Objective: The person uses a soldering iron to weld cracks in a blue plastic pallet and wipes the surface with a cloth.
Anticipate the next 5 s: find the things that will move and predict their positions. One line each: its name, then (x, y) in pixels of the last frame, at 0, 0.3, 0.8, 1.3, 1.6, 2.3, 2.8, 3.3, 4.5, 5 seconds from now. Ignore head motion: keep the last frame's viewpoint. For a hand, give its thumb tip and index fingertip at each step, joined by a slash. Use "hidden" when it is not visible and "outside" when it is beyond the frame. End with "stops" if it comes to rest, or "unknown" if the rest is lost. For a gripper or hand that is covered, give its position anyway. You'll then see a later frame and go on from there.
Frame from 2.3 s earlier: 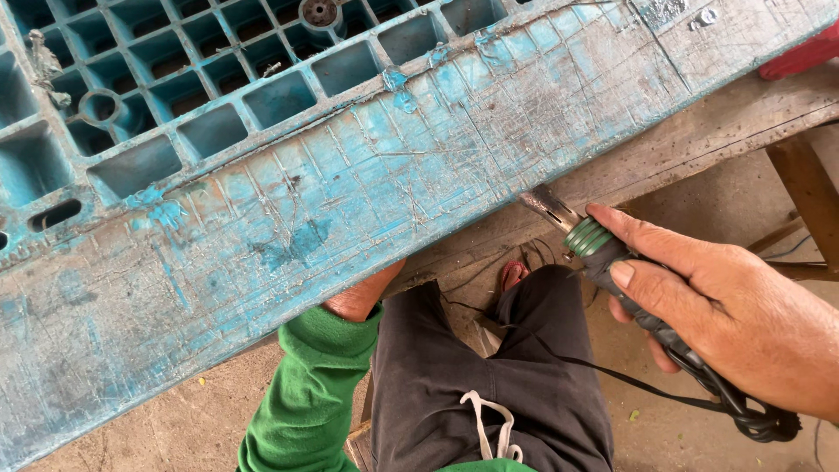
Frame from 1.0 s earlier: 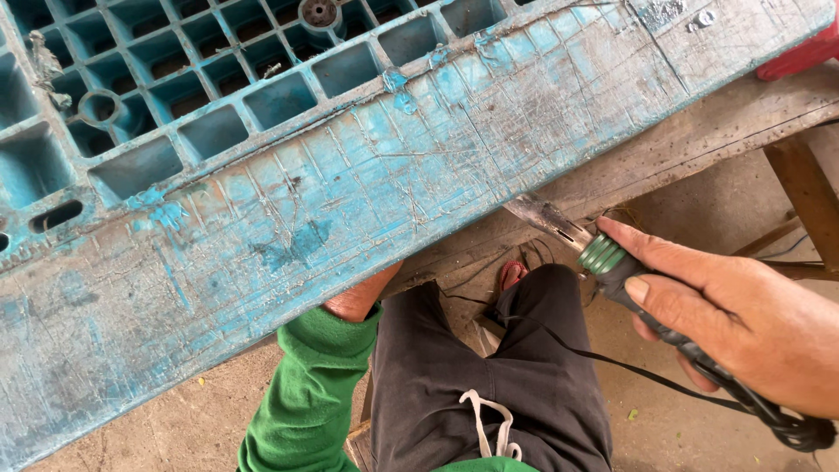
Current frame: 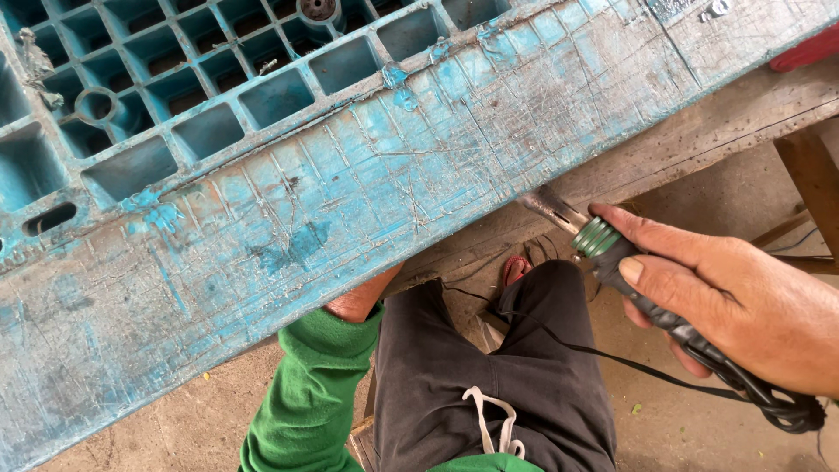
soldering iron with green and black handle: (600, 241) (606, 260) (599, 235) (613, 254) (607, 261) (592, 331) (602, 321) (589, 324) (561, 323) (549, 328)
small crumpled grey cloth: hidden hidden hidden hidden hidden (424, 304) (503, 115) hidden (490, 327) (542, 356)
blue plastic pallet: (288, 142) (288, 142) (288, 142) (288, 142) (288, 142) (288, 142) (288, 142) (268, 139) (369, 195) (369, 195)
left hand: (401, 204)/(391, 168) (402, 202)/(391, 168) (398, 220)/(393, 186) (443, 263)/(432, 237) (390, 256)/(379, 229) (434, 295)/(425, 274) (491, 147)/(493, 103) outside (481, 307)/(486, 300) (581, 357)/(568, 337)
right hand: (615, 266)/(616, 219) (622, 286)/(617, 234) (629, 276)/(621, 221) (638, 278)/(622, 225) (639, 310)/(625, 241) (619, 396)/(619, 335) (635, 364)/(621, 303) (622, 376)/(604, 317) (587, 364)/(582, 312) (580, 373)/(570, 321)

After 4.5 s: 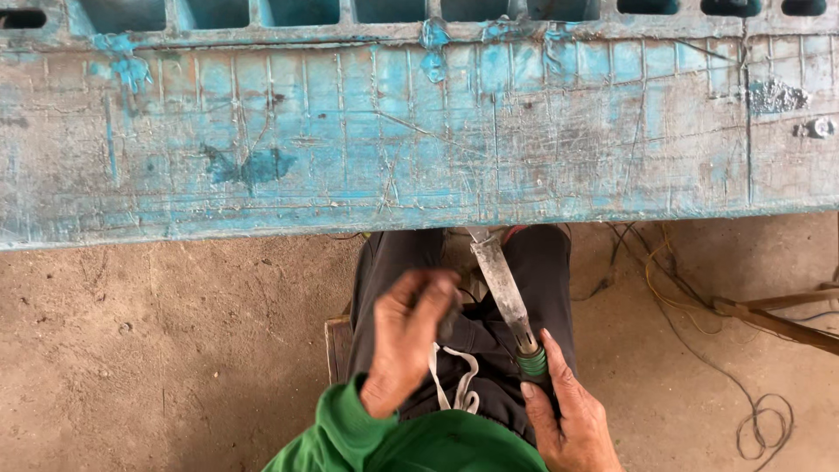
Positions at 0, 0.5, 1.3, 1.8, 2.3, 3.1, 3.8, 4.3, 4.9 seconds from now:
soldering iron with green and black handle: (523, 336) (508, 335) (521, 341) (528, 343) (530, 337) (514, 334) (511, 334) (516, 343) (542, 315)
small crumpled grey cloth: (447, 309) (486, 359) (496, 363) (504, 365) (506, 358) (490, 356) (484, 355) (492, 362) (521, 341)
left hand: (447, 287)/(456, 282) (522, 377)/(521, 352) (532, 385)/(519, 374) (538, 387)/(526, 377) (543, 377)/(541, 356) (525, 370)/(527, 347) (518, 372)/(520, 353) (527, 384)/(529, 366) (553, 355)/(558, 346)
right hand: (529, 385)/(549, 334) (518, 389)/(533, 337) (521, 397)/(548, 346) (527, 398)/(556, 345) (546, 393)/(556, 323) (532, 388)/(540, 317) (525, 386)/(541, 321) (540, 403)/(550, 337) (583, 377)/(586, 296)

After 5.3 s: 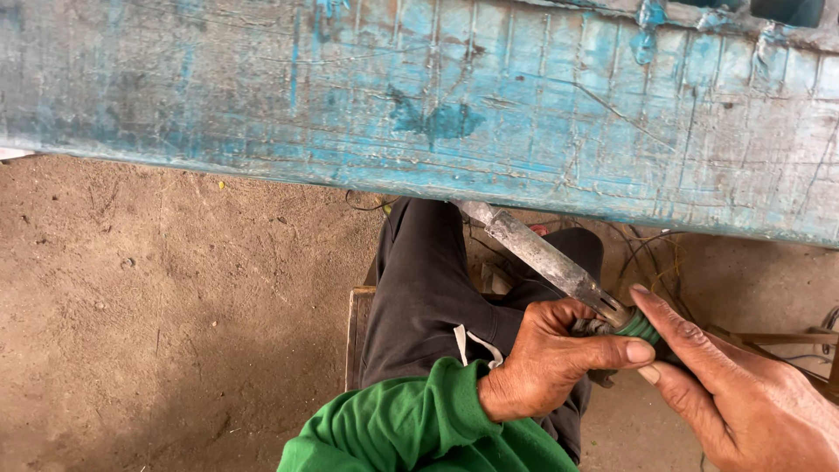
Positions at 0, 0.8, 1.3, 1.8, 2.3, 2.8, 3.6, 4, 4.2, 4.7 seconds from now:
soldering iron with green and black handle: (607, 307) (592, 301) (646, 353) (610, 326) (601, 318) (575, 318) (585, 342) (580, 333) (579, 331) (552, 333)
small crumpled grey cloth: (590, 330) (573, 321) (619, 363) (586, 341) (578, 334) (551, 331) (560, 354) (557, 345) (554, 343) (528, 344)
left hand: (634, 348)/(629, 342) (614, 339)/(611, 337) (669, 388)/(656, 383) (627, 362)/(624, 346) (616, 355)/(615, 340) (588, 358)/(590, 337) (594, 379)/(596, 362) (589, 368)/(590, 349) (588, 366)/(586, 348) (563, 369)/(564, 348)
right hand: (648, 372)/(649, 288) (633, 364)/(632, 285) (667, 409)/(678, 335) (632, 382)/(637, 312) (628, 378)/(634, 303) (598, 379)/(605, 303) (590, 392)/(613, 330) (593, 389)/(611, 318) (592, 386)/(609, 315) (566, 388)/(583, 322)

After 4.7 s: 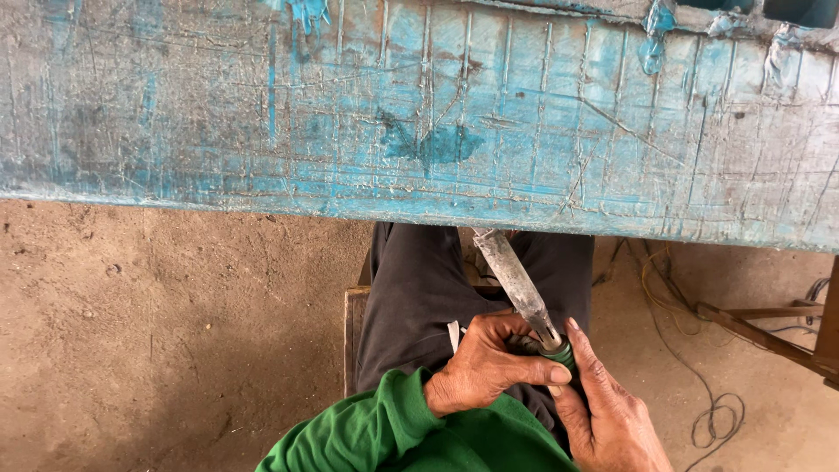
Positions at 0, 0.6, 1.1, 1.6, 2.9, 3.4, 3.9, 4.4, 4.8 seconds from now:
soldering iron with green and black handle: (547, 332) (553, 336) (616, 377) (569, 343) (545, 333) (579, 322) (618, 312) (641, 317) (641, 318)
small crumpled grey cloth: (523, 345) hidden hidden (358, 249) (403, 254) (407, 258) (395, 253) (391, 241) (385, 239)
left hand: (558, 370)/(559, 348) (424, 245)/(437, 213) (513, 258)/(539, 235) (361, 254)/(363, 231) (396, 216)/(407, 214) (405, 223)/(414, 226) (368, 231)/(380, 219) (404, 251)/(378, 213) (395, 219)/(387, 187)
right hand: (560, 386)/(578, 320) (555, 389)/(582, 340) (609, 419)/(632, 377) (577, 401)/(598, 346) (560, 387)/(576, 318) (599, 383)/(609, 305) (642, 375)/(653, 296) (674, 377)/(675, 300) (668, 378)/(678, 305)

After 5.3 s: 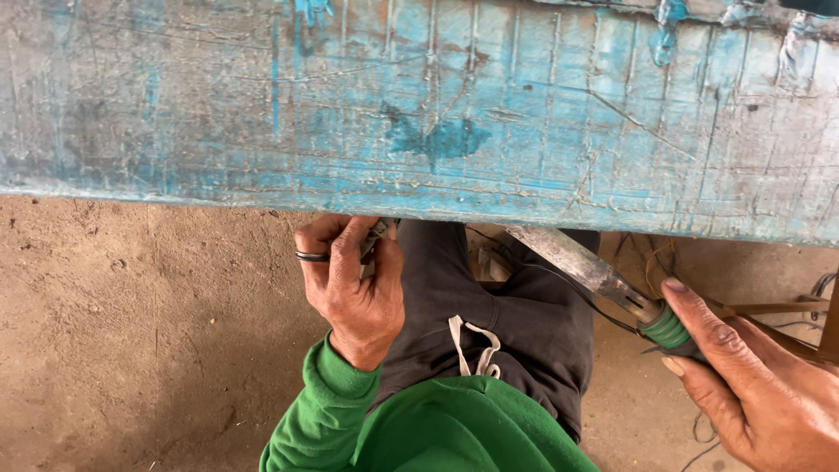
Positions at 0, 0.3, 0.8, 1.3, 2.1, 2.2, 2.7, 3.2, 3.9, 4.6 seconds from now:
soldering iron with green and black handle: (638, 305) (624, 300) (585, 338) (566, 353) (540, 350) (544, 348) (545, 340) (552, 348) (516, 331) (512, 341)
small crumpled grey cloth: (375, 237) (375, 235) (375, 237) (425, 238) hidden hidden hidden (514, 248) (489, 245) (462, 240)
left hand: (383, 231)/(372, 209) (381, 235)/(371, 210) (420, 227)/(417, 205) (463, 235)/(468, 210) (492, 230)/(517, 208) (496, 232)/(521, 210) (497, 230)/(513, 199) (526, 264)/(519, 237) (509, 257)/(500, 227) (488, 240)/(485, 199)
right hand: (669, 369)/(673, 284) (653, 363)/(659, 274) (598, 396)/(618, 327) (568, 401)/(595, 349) (528, 398)/(574, 354) (529, 395)/(579, 352) (532, 389)/(580, 341) (534, 399)/(577, 353) (490, 375)/(490, 356) (497, 387)/(481, 368)

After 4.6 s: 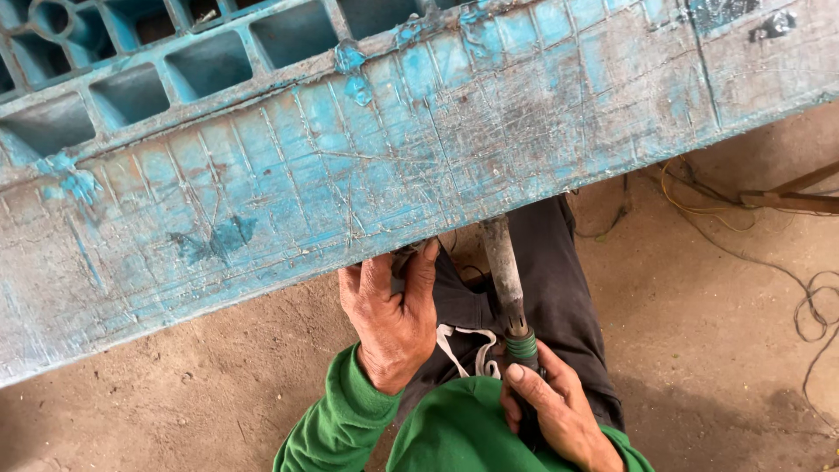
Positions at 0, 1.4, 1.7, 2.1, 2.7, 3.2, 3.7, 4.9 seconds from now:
soldering iron with green and black handle: (515, 321) (569, 328) (604, 288) (618, 264) outside outside outside outside
small crumpled grey cloth: (404, 258) (441, 235) (474, 216) (496, 265) outside outside outside outside
blue plastic pallet: (341, 131) (341, 131) (341, 131) (341, 131) (341, 131) (341, 131) outside outside
left hand: (430, 247)/(405, 218) (462, 222)/(446, 201) (496, 236)/(492, 214) (491, 260)/(477, 246) outside unknown
right hand: (513, 368)/(498, 356) (565, 367)/(583, 338) (610, 333)/(614, 303) (632, 310)/(636, 277) (807, 296)/(798, 239) outside outside outside

